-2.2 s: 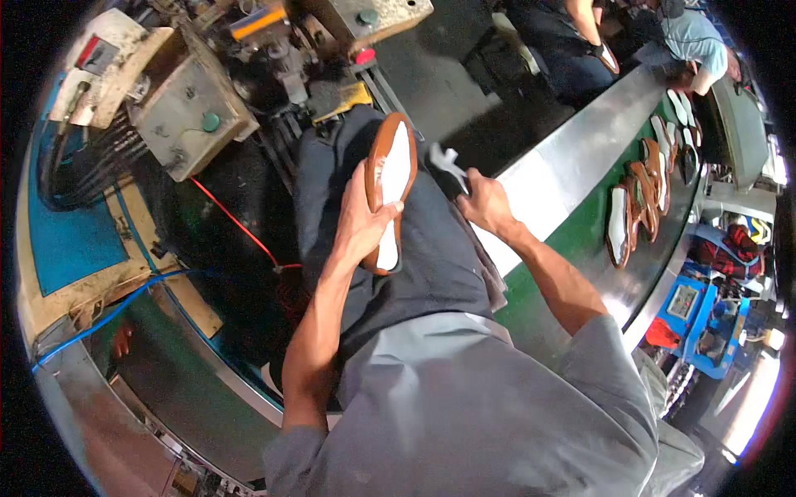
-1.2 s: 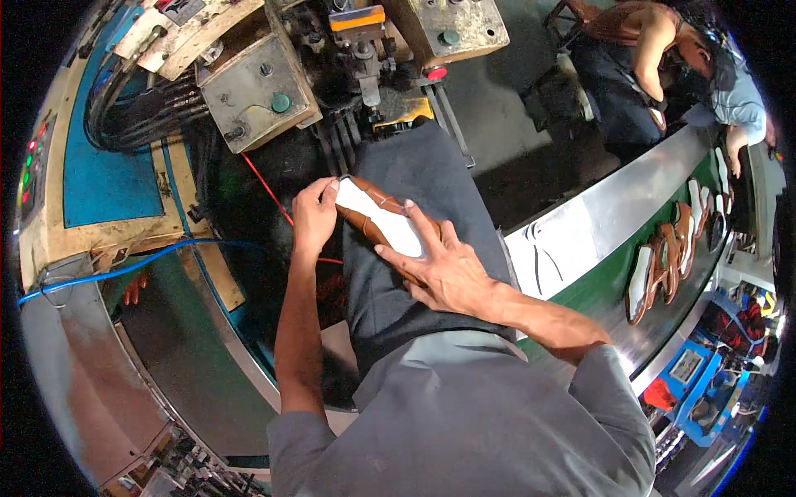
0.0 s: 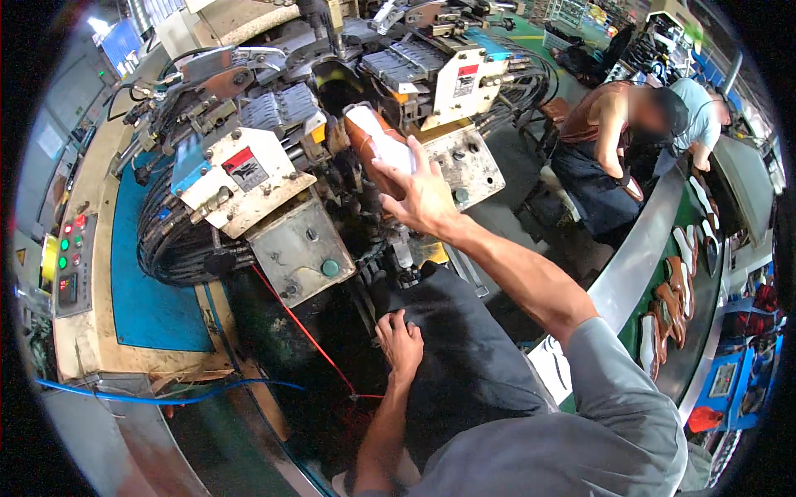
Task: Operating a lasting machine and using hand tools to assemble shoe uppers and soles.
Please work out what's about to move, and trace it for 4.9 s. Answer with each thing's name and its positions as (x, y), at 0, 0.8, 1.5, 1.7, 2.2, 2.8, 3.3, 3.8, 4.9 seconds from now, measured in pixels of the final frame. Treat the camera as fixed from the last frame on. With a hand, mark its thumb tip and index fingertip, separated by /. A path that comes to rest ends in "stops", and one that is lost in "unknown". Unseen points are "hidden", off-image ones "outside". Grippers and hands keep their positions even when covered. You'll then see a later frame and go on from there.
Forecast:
brown leather shoe with white insole: (379, 149) (360, 131) (339, 91) (341, 86) (353, 106) stops
brown leather shoe with white insole: (649, 344) (649, 344) (649, 344) (649, 344) (649, 344) (636, 353) (616, 371) (572, 325) (481, 368)
left hand: (411, 325)/(401, 311) (403, 331)/(395, 315) (409, 329)/(401, 312) (406, 331)/(399, 314) (393, 325)/(388, 310) (370, 315)/(369, 303) (465, 327)/(470, 317) (574, 333)/(562, 309) (452, 309)/(447, 307)
right hand: (386, 202)/(374, 162) (360, 187)/(352, 145) (331, 136)/(326, 99) (324, 123)/(324, 98) (515, 341)/(519, 321) (630, 382)/(651, 371) (610, 370)/(625, 376) (578, 336)/(576, 323) (470, 310)/(474, 297)

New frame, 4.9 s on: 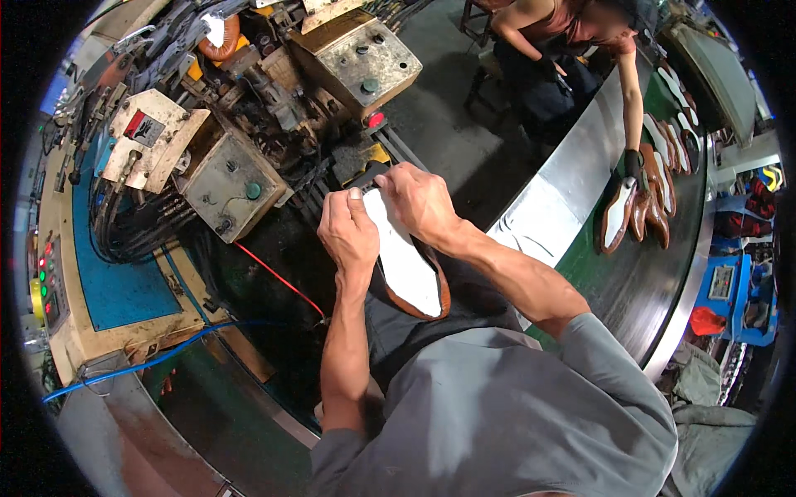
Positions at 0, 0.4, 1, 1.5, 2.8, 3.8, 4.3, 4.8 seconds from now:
brown leather shoe with white insole: (404, 252) (405, 252) (393, 251) (394, 248) (394, 237) stops
metal lasting pliers: (521, 239) (521, 239) (521, 239) (527, 240) (409, 220) (388, 188) (417, 258) (412, 236)
left hand: (355, 191)/(354, 191) (372, 206)/(368, 185) (381, 258)/(382, 240) (379, 266)/(382, 236) (398, 246)/(375, 221) (390, 231)/(380, 221) (416, 273)/(378, 241) (394, 263)/(377, 244)
right hand: (382, 190)/(386, 176) (382, 221)/(385, 181) (470, 216)/(477, 188) (533, 253)/(533, 250) (418, 230)/(432, 225) (401, 212)/(415, 216) (438, 263)/(445, 251) (434, 246)/(431, 231)

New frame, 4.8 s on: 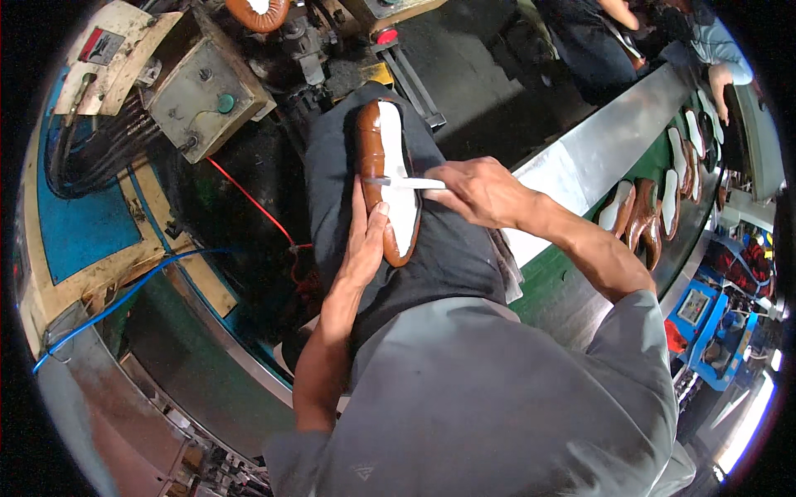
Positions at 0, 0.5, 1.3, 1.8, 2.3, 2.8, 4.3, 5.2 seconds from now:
brown leather shoe with white insole: (388, 183) (384, 185) (360, 205) (395, 165) stops
metal lasting pliers: (409, 183) (399, 180) (437, 153) (462, 187) (424, 197) (432, 195) (440, 140) (417, 146)
left hand: (380, 204)/(363, 177) (395, 217)/(365, 177) (330, 240)/(323, 176) (399, 157)/(385, 132) (405, 221)/(362, 176) (402, 210)/(366, 170) (402, 172)/(358, 136) (403, 177)/(362, 138)
right hand: (433, 197)/(433, 178) (412, 193)/(434, 191) (443, 175)/(459, 190) (463, 207)/(468, 201) (438, 211)/(440, 193) (445, 210)/(462, 204) (465, 161)/(466, 146) (441, 160)/(445, 147)

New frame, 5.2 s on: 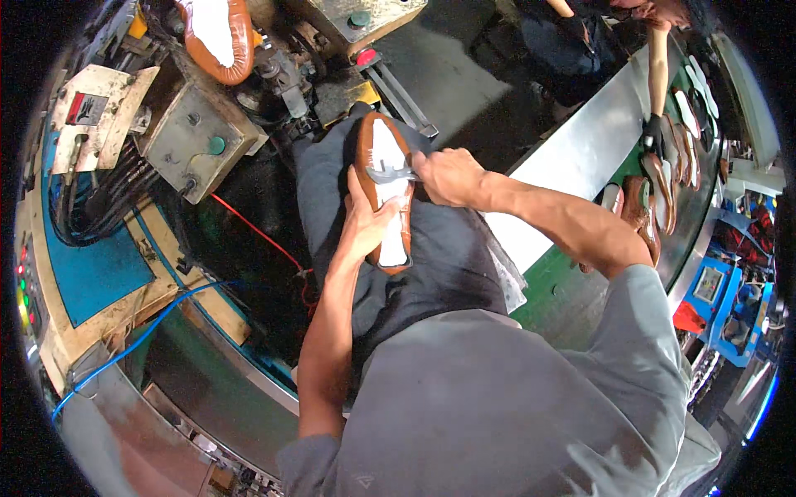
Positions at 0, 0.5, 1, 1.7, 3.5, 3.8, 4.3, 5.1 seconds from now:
brown leather shoe with white insole: (216, 32) (216, 32) (216, 32) (216, 32) (216, 32) (224, 24) (196, 164) (294, 219)
brown leather shoe with white insole: (384, 193) (384, 191) (386, 190) (418, 197) (340, 210) (376, 80) (197, 1) (205, 7)
metal lasting pliers: (398, 174) (398, 164) (442, 152) hidden (521, 226) stops
left hand: (395, 200)/(351, 165) (389, 200)/(353, 165) (395, 199)/(355, 156) (385, 225)/(375, 172) (289, 176)/(290, 169) (202, 23)/(223, 13) (180, 203)/(198, 156) (283, 226)/(276, 204)
right hand: (429, 179)/(432, 166) (417, 171)/(423, 157) (463, 172)/(465, 160) (443, 214)/(443, 170) (394, 267)/(349, 249) (414, 172)/(366, 120) (239, 58)/(189, 32) (241, 64)/(195, 38)

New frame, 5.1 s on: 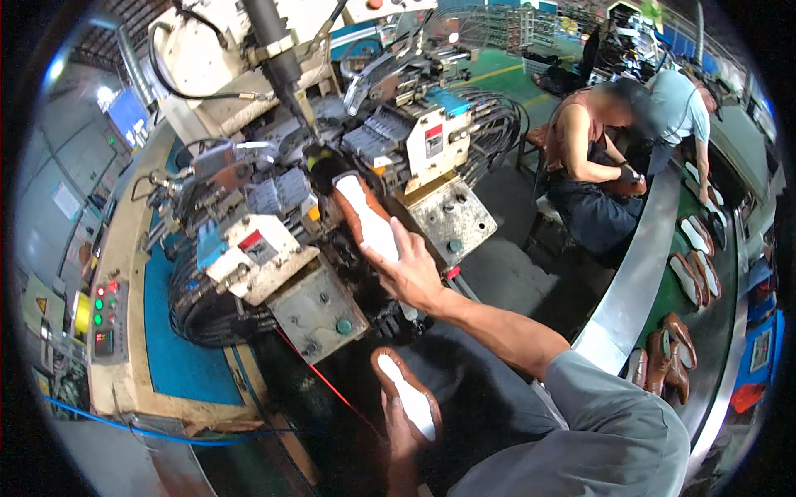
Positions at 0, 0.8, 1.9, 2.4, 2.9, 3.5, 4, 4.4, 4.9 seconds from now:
brown leather shoe with white insole: (407, 394) (406, 390) (408, 351) (416, 425) (237, 471) hidden hidden hidden hidden
brown leather shoe with white insole: (368, 222) (363, 216) (337, 184) (349, 189) (361, 194) stops
brown leather shoe with white insole: (637, 369) (637, 369) (637, 369) (637, 369) (637, 369) (624, 398) (626, 398) (619, 405) (536, 388)
left hand: (397, 398)/(387, 382) (398, 395)/(384, 383) (412, 374)/(384, 348) (416, 437)/(392, 417) (267, 484)/(263, 481) (422, 371)/(415, 356) (425, 367)/(421, 352) (515, 372)/(516, 355) (490, 339)/(490, 326)
right hand: (385, 274)/(360, 245) (375, 267)/(357, 238) (342, 223)/(329, 200) (413, 378)/(406, 368) (460, 382)/(453, 383) (623, 385)/(634, 377) (614, 407)/(632, 406) (606, 411)/(617, 414) (512, 408)/(520, 377)

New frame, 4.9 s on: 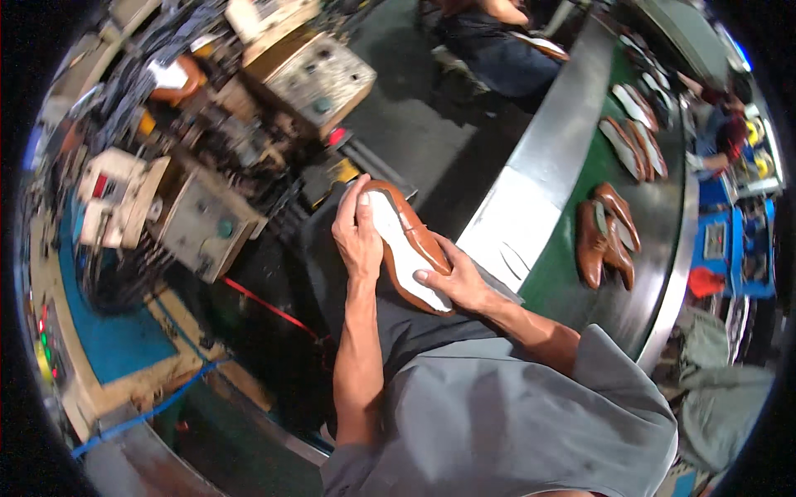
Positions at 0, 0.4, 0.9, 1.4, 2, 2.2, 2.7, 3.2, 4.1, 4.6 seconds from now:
brown leather shoe with white insole: (175, 78) (175, 78) (175, 78) (175, 78) (180, 163) (165, 225) (227, 285) (253, 253) (253, 245) (344, 254)
brown leather shoe with white insole: (405, 246) (373, 254) (380, 240) (382, 185) (184, 79) (172, 100) (175, 112) (164, 95) (169, 83) (169, 83)
left hand: (363, 194)/(364, 178) (333, 213)/(331, 208) (338, 208)/(341, 197) (217, 180)/(207, 176) (189, 178)/(206, 160) (196, 258)/(217, 211) (231, 317)/(268, 262) (259, 282)/(286, 252) (260, 264)/(292, 237) (339, 274)/(332, 241)
right hand: (415, 277)/(424, 236) (406, 297)/(398, 235) (420, 286)/(381, 278) (428, 255)/(394, 224) (273, 136)/(217, 114) (239, 144)/(198, 121) (227, 151)/(193, 132) (201, 126)/(175, 112) (233, 189)/(230, 173) (340, 199)/(326, 187)

